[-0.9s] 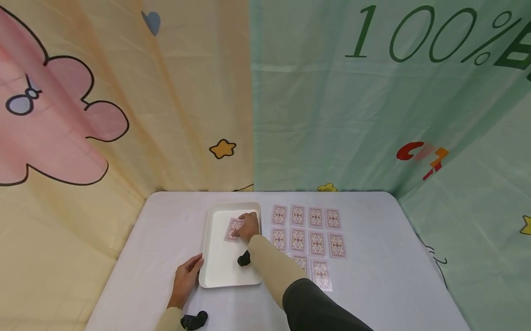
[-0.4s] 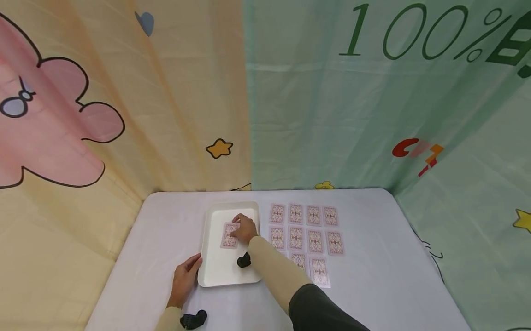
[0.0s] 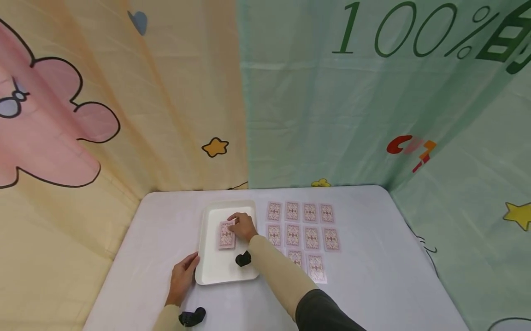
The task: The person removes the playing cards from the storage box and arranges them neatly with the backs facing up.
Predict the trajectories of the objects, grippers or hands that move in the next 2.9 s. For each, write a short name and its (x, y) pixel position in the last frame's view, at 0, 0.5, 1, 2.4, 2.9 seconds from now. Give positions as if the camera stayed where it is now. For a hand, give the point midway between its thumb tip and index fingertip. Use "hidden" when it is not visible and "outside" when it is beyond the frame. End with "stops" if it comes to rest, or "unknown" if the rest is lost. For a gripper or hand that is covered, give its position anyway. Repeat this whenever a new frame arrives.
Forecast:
red-backed playing card: (227, 235) (238, 234) (261, 236) (326, 257) hidden
right hand: (225, 226) (236, 225) (259, 226) (328, 248) unknown

